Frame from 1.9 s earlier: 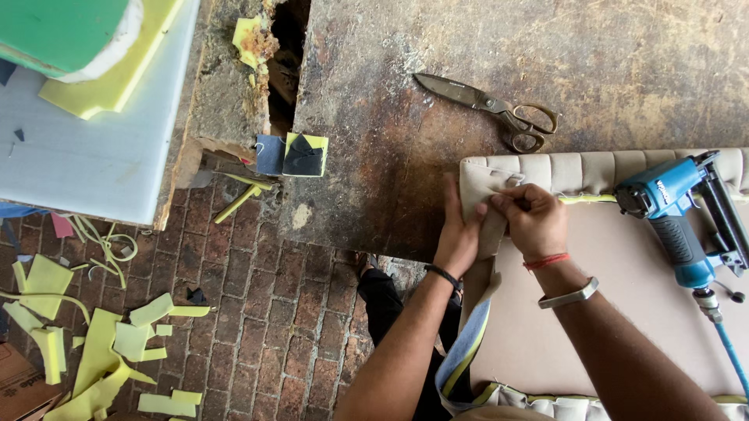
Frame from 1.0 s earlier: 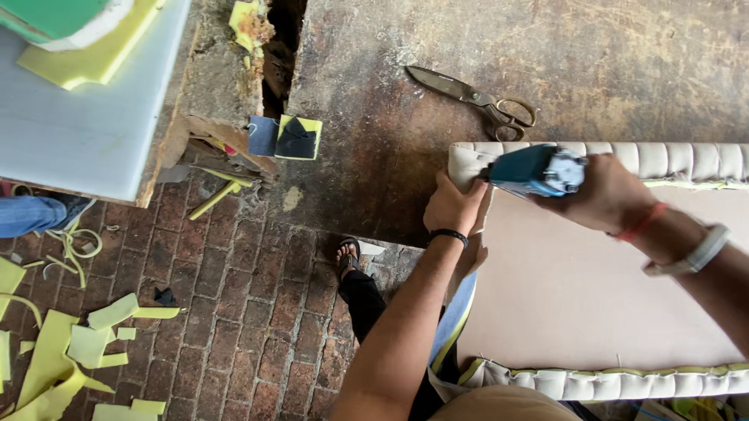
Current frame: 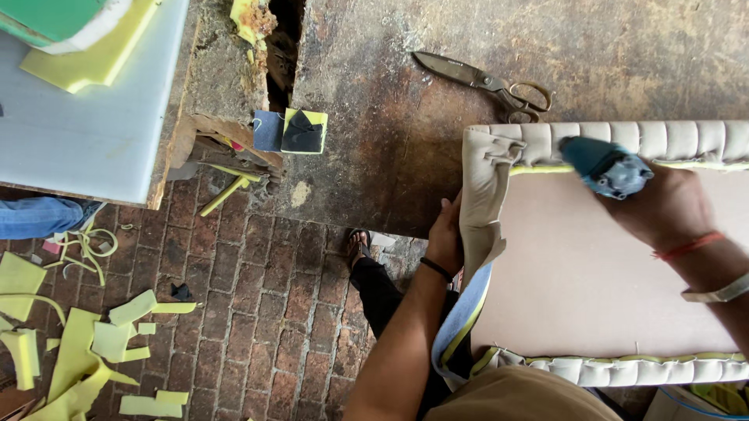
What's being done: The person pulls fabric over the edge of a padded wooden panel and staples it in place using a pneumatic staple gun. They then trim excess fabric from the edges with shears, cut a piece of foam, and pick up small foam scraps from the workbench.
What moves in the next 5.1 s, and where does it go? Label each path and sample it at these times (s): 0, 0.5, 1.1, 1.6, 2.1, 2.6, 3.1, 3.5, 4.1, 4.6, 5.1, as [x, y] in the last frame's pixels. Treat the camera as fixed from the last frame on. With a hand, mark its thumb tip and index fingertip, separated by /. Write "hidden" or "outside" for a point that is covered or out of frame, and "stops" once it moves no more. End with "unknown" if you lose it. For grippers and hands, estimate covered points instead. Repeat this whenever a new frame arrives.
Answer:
blue pneumatic staple gun: [609, 168] [637, 181] [637, 181] [631, 173] [530, 181] [527, 209] [536, 235] [600, 202] [666, 192] [667, 180] [670, 158]
beige padded upholstered panel: [609, 255] [609, 255] [609, 255] [609, 255] [609, 255] [609, 255] [609, 255] [609, 255] [642, 250] [621, 216] [617, 217]
left hand: [444, 199]/[472, 186] [451, 204]/[477, 203] [467, 202]/[446, 171] [502, 209]/[464, 165] [507, 204]/[468, 158] [526, 243]/[461, 166] [520, 270]/[448, 195] [509, 268]/[446, 197] [485, 161]/[464, 120] [481, 182]/[451, 137] [429, 287]/[418, 282]
right hand: [589, 190]/[620, 183] [476, 223]/[506, 239] [480, 214]/[502, 230] [604, 211]/[647, 161] [538, 201]/[566, 187] [537, 223]/[551, 206] [532, 251]/[552, 235] [587, 216]/[618, 210] [620, 212]/[661, 170] [632, 202]/[662, 166] [634, 177]/[660, 144]

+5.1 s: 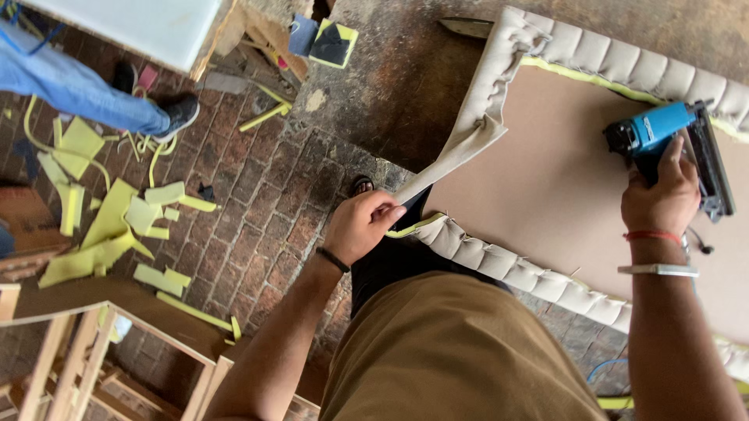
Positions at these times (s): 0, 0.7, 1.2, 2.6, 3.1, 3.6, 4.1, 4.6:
blue pneumatic staple gun: [669, 150] [615, 173] [615, 173] [685, 126] [468, 206] [466, 205] [473, 193] [620, 142]
left hand: [402, 211]/[396, 206] [474, 237]/[473, 221] [465, 220]/[427, 195] [461, 199]/[440, 184] [467, 195]/[443, 183] [476, 197]/[439, 185] [474, 201]/[430, 189] [422, 207]/[446, 186]
right hand: [640, 175]/[675, 145] [412, 243]/[431, 218] [434, 208]/[438, 207] [665, 146]/[722, 98] [515, 197]/[527, 179] [514, 198]/[530, 179] [511, 196]/[527, 176] [585, 171]/[597, 124]

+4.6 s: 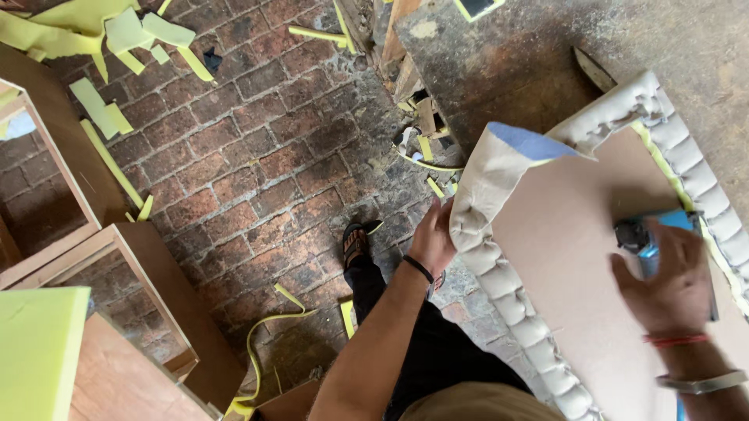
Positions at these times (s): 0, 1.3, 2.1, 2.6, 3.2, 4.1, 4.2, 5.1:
blue pneumatic staple gun: [665, 243] [665, 266] [570, 202] [529, 189] [557, 196] [669, 295] stops
left hand: [435, 201]/[468, 197] [477, 204]/[464, 199] [498, 208]/[467, 199] [510, 209]/[468, 194] [503, 208]/[462, 189] [466, 202]/[450, 176] [474, 198]/[466, 169] [477, 161]/[503, 176]
right hand: [603, 255]/[640, 222] [511, 235]/[511, 238] [573, 229]/[596, 236] [525, 207]/[543, 214] [539, 208]/[565, 222] [525, 206]/[518, 194] [512, 181]/[496, 181] [487, 185]/[481, 195]

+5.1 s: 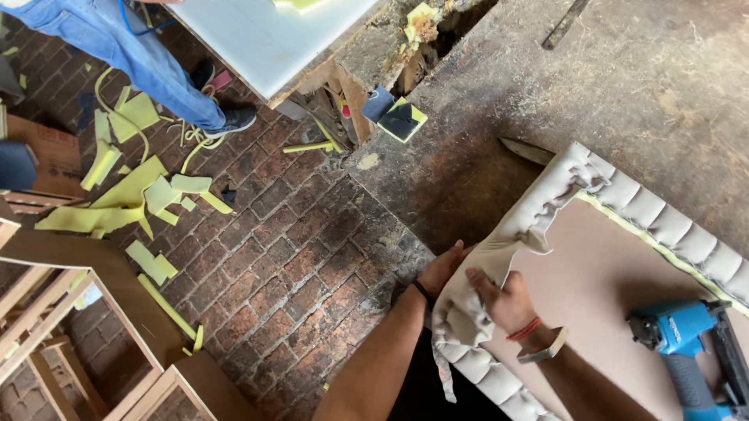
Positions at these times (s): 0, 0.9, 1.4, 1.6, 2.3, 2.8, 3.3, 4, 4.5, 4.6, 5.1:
blue pneumatic staple gun: [693, 351] [693, 351] [693, 351] [683, 337] [542, 244] [522, 260] [494, 277] [500, 269] [474, 281] [495, 283] [662, 318]
left hand: [462, 241]/[493, 246] [476, 253]/[472, 225] [506, 286]/[491, 241] [525, 322]/[497, 257] [540, 334]/[513, 263] [542, 345]/[519, 269] [535, 348]/[520, 276] [531, 349]/[519, 280] [526, 354]/[517, 293] [525, 352]/[517, 292] [467, 281]/[458, 247]
right hand: [471, 272]/[471, 279] [472, 292]/[481, 303] [593, 310]/[595, 297] [637, 340]/[698, 310] [537, 253]/[553, 253] [528, 271]/[559, 279] [504, 292]/[527, 292] [505, 281]/[531, 289] [493, 296]/[510, 284] [500, 295]/[519, 281] [626, 335]/[671, 301]

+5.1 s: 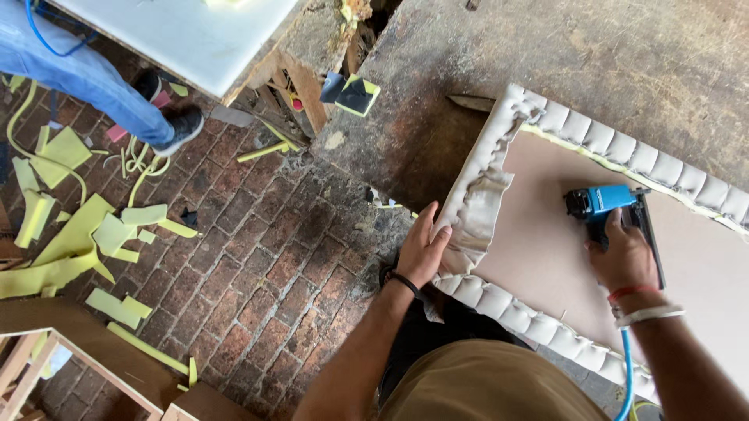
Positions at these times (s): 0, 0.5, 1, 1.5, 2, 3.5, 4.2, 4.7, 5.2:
left hand: [448, 229]/[433, 203] [474, 182]/[463, 150] [464, 207]/[461, 199] [452, 225]/[463, 203] [446, 233]/[452, 217] [399, 247]/[406, 240] [443, 230]/[450, 213] [475, 192]/[493, 155] [437, 282]/[473, 275]
right hand: [587, 245]/[614, 207] [581, 252]/[609, 213] [584, 248]/[609, 214] [484, 238]/[504, 207] [473, 239]/[493, 206] [489, 236]/[488, 217] [479, 246]/[497, 229] [467, 251]/[488, 232] [544, 251]/[572, 239]

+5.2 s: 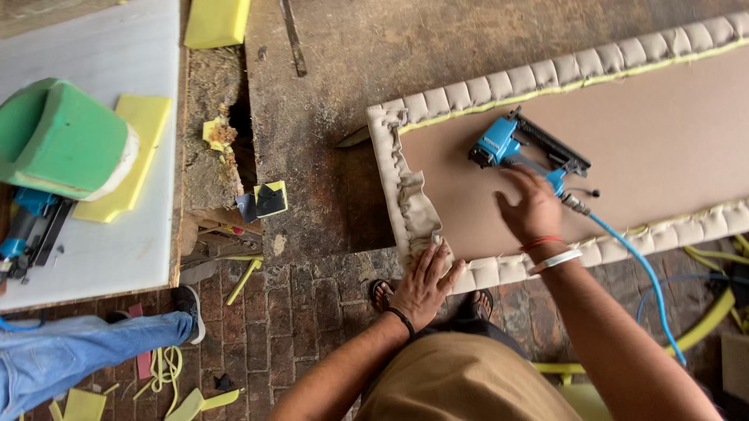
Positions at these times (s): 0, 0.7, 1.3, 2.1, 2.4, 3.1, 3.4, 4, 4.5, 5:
blue pneumatic staple gun: [527, 150] [603, 159] outside outside outside outside outside outside outside [525, 205]
beige padded upholstered panel: [585, 158] [620, 108] [582, 5] outside outside outside outside outside [609, 21] [590, 129]
large brass-handled shears: [356, 137] [356, 137] [356, 137] [356, 137] [356, 137] [392, 104] [392, 108] [382, 154] [334, 170] [355, 236]
left hand: [441, 284]/[460, 259] [433, 206]/[426, 186] [407, 5]/outside [371, 86]/[368, 71] [431, 124]/[437, 109] [381, 144]/[377, 120] [375, 137]/[373, 113] [375, 170]/[377, 169] [347, 196]/[356, 180] [362, 246]/[373, 225]
right hand: [496, 198]/[506, 175] [614, 205]/[632, 170] outside outside outside outside outside outside [562, 5]/outside [506, 240]/[522, 196]

